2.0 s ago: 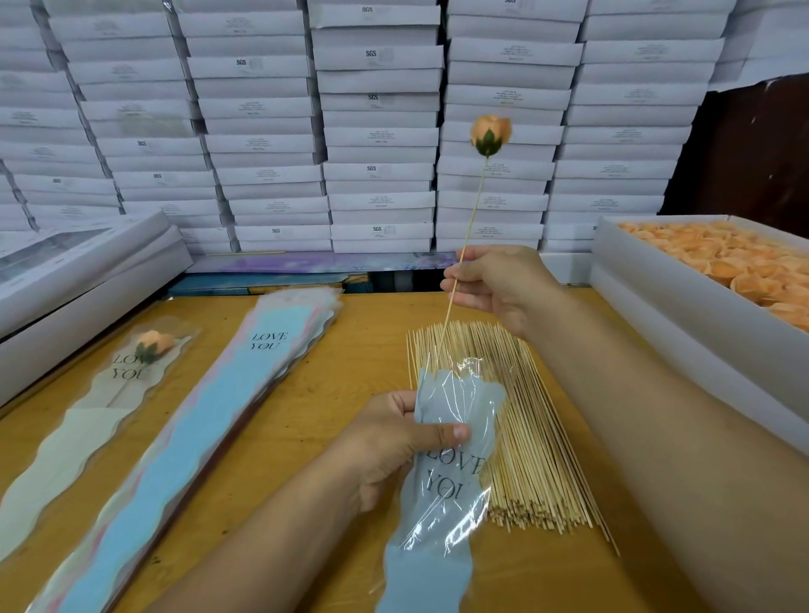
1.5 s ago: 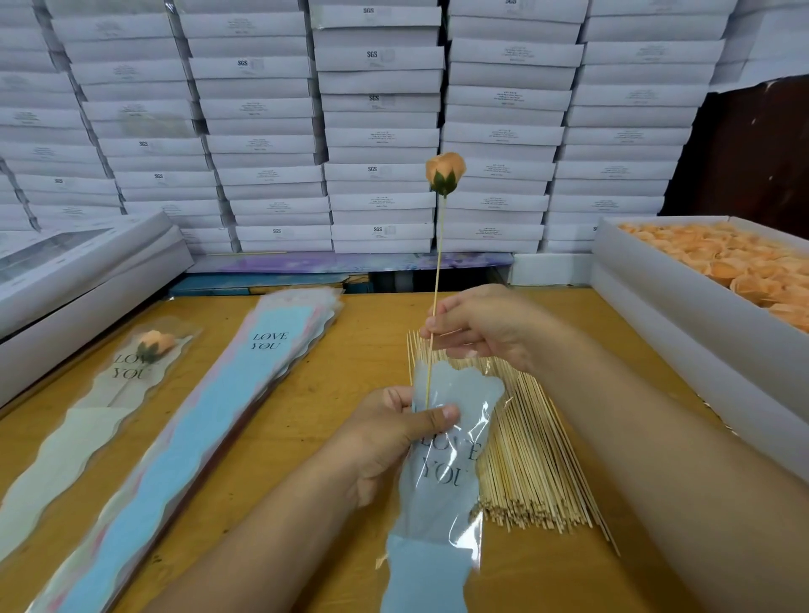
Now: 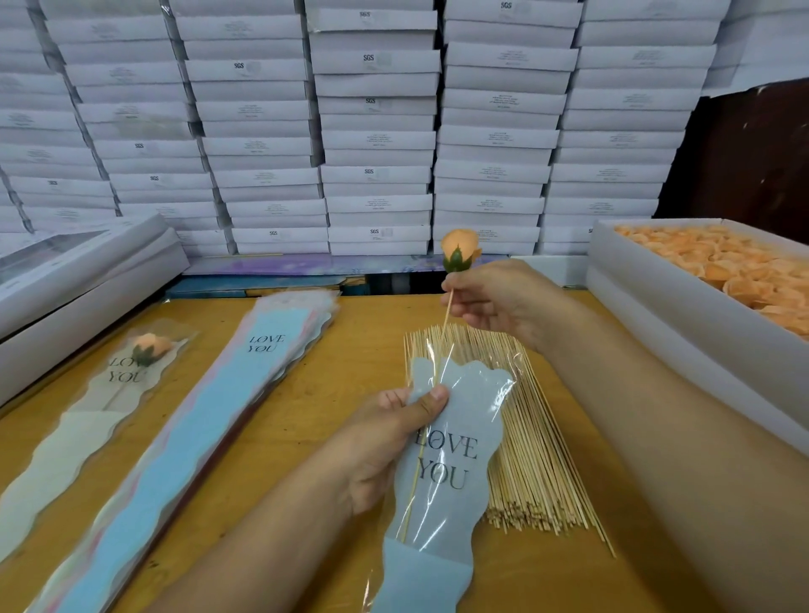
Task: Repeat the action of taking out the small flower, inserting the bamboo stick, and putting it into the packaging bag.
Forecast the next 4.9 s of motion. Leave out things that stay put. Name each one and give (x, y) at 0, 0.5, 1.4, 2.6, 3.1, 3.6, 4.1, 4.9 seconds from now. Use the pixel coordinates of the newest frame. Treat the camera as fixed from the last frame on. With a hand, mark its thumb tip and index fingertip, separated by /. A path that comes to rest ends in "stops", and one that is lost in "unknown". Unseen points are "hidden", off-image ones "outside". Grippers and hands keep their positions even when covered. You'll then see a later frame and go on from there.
peach rose on bamboo stem: (460, 249) (435, 303) (435, 335) (427, 382) (425, 405) (413, 394) (433, 381) (457, 363)
blue LOVE YOU packaging sleeve: (436, 518) (419, 516) (420, 513) (414, 524) (413, 531) (422, 523) (422, 502) (432, 485)
left hand: (450, 394)/(464, 412) (440, 387)/(446, 400) (441, 394)/(449, 403) (420, 369)/(423, 372) (423, 372)/(418, 375) (402, 370)/(399, 361) (429, 377)/(427, 382) (461, 445)/(454, 422)
right hand: (443, 285)/(443, 291) (424, 335)/(428, 349) (435, 300)/(423, 307) (419, 322)/(412, 324) (415, 333)/(409, 323) (422, 347)/(437, 336) (441, 371)/(436, 382) (445, 397)/(443, 382)

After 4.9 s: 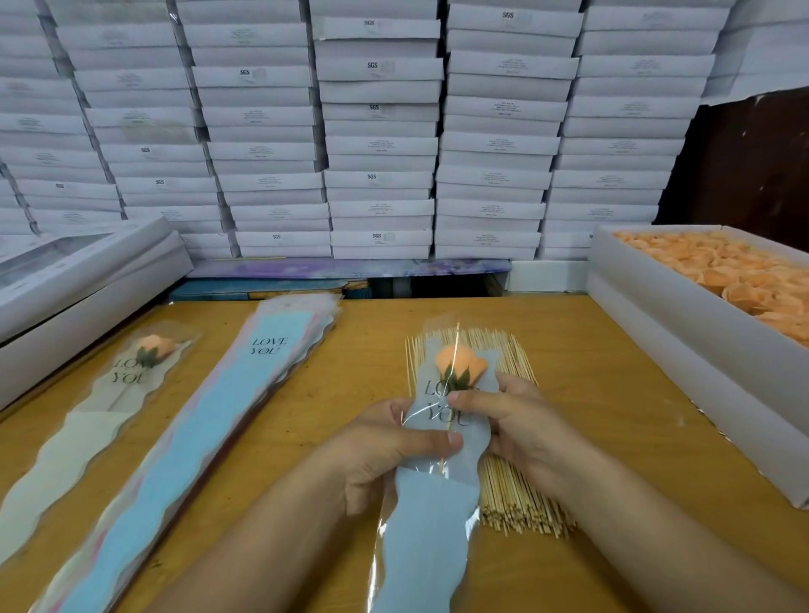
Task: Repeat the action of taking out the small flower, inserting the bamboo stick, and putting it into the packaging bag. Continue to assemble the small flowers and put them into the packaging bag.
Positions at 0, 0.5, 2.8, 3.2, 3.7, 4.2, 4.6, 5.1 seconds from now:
peach rose on bamboo stem: (459, 367) (458, 364) hidden (159, 365) stops
blue LOVE YOU packaging sleeve: (434, 487) (431, 489) (148, 405) (93, 433) stops
left hand: (462, 448)/(455, 425) (448, 450)/(454, 442) (185, 327)/(172, 305) (386, 375)/(373, 346) (420, 408)/(417, 398) stops
right hand: (446, 400)/(445, 385) (445, 385)/(441, 381) (503, 357)/(489, 351) (509, 365)/(493, 356) (515, 367)/(504, 353) (684, 269)/(699, 273) (713, 265)/(750, 277) (710, 272)/(746, 275)

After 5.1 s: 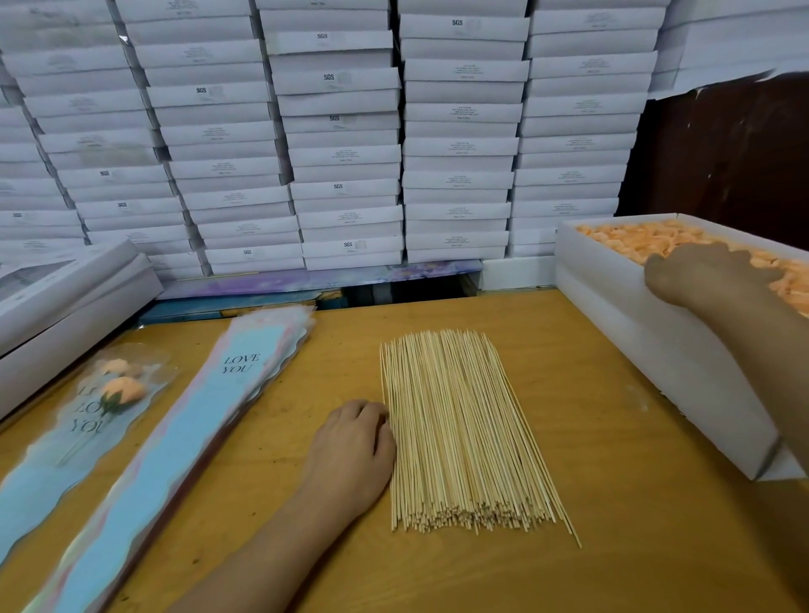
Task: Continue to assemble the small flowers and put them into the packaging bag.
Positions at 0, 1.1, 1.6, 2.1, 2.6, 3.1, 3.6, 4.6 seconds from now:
peach rose head: hidden (380, 407) (363, 395) (363, 397) (363, 397) (350, 384) (313, 369) (309, 367)
thin bamboo stick: hidden hidden hidden (533, 438) (544, 441) (556, 387) (475, 413) (465, 430)
left hand: (387, 414)/(390, 402) (397, 424)/(399, 396) (389, 409)/(370, 388) (389, 412)/(370, 392) (390, 410)/(373, 391) (370, 400)/(375, 387) (324, 373)/(339, 363) (320, 370)/(333, 361)
right hand: (660, 260)/(695, 261) (389, 448)/(376, 403) (537, 399)/(540, 412) (527, 404)/(533, 409) (513, 406)/(530, 413) (532, 357)/(525, 353) (461, 413)/(453, 413) (448, 425)/(448, 435)

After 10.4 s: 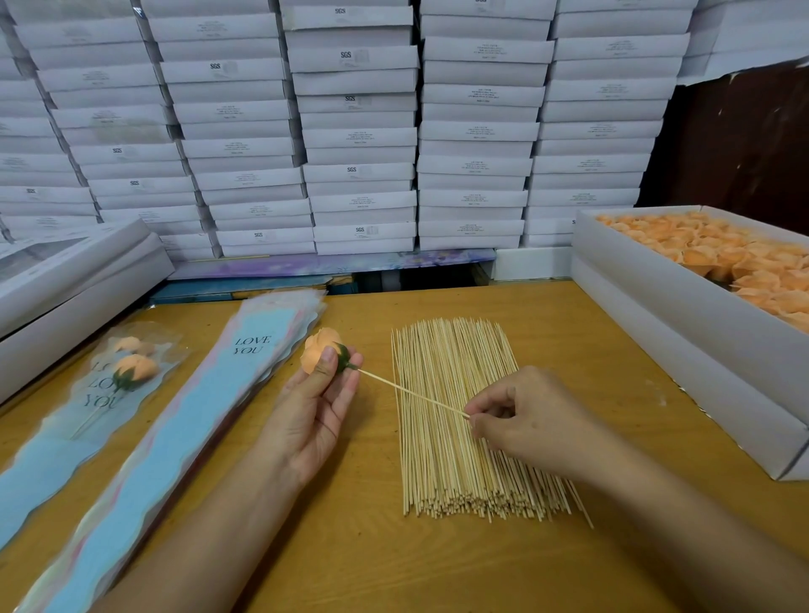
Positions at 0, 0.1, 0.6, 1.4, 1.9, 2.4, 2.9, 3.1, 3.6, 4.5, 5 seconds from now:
peach rose head: (324, 351) (323, 352) (324, 351) (331, 353) (322, 349) (318, 352) (319, 350) (319, 348) (320, 350) (331, 352) (369, 299)
thin bamboo stick: (482, 421) (481, 421) (481, 421) (481, 428) (476, 420) (477, 416) (477, 413) (477, 412) (477, 409) (469, 463) (461, 434)
left hand: (334, 353)/(345, 346) (334, 354)/(345, 347) (333, 354)/(345, 347) (342, 357)/(354, 346) (335, 351)/(346, 343) (331, 353)/(343, 348) (334, 353)/(343, 346) (332, 352)/(339, 345) (324, 348)/(338, 344) (339, 344)/(357, 352) (316, 355)/(317, 347)
right hand: (462, 415)/(458, 422) (462, 414)/(458, 422) (465, 414)/(456, 419) (461, 418)/(456, 428) (451, 413)/(444, 413) (456, 404)/(461, 419) (462, 399)/(466, 418) (458, 397)/(460, 413) (457, 401)/(464, 411) (453, 463)/(460, 470) (455, 450)/(449, 450)

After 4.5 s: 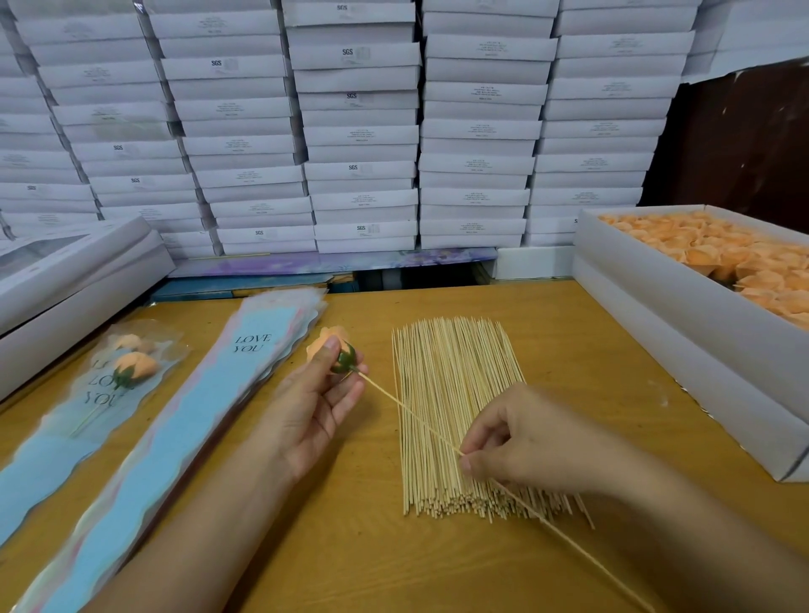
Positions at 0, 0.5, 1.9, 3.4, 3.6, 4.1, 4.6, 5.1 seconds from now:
peach rose head: (331, 350) (370, 297) (427, 254) (457, 240) (452, 239) (426, 251) (471, 225) (474, 240)
thin bamboo stick: (470, 463) (462, 434) (487, 418) (495, 409) (488, 414) (480, 417) (498, 401) (497, 403)
blue LOVE YOU packaging sleeve: (186, 427) (186, 427) (178, 410) (442, 487) (427, 489) (427, 503) (415, 510) (385, 512)
left hand: (340, 343)/(357, 350) (317, 353)/(318, 345) (180, 369)/(182, 383) (430, 423)/(439, 440) (451, 398)/(459, 414) (437, 427)/(449, 426) (437, 435)/(441, 439) (432, 443)/(430, 428)
right hand: (453, 463)/(461, 470) (456, 450)/(450, 449) (472, 411)/(466, 409) (477, 387)/(473, 386) (470, 388)/(464, 389) (462, 401)/(456, 401) (487, 385)/(477, 377) (485, 371)/(474, 367)

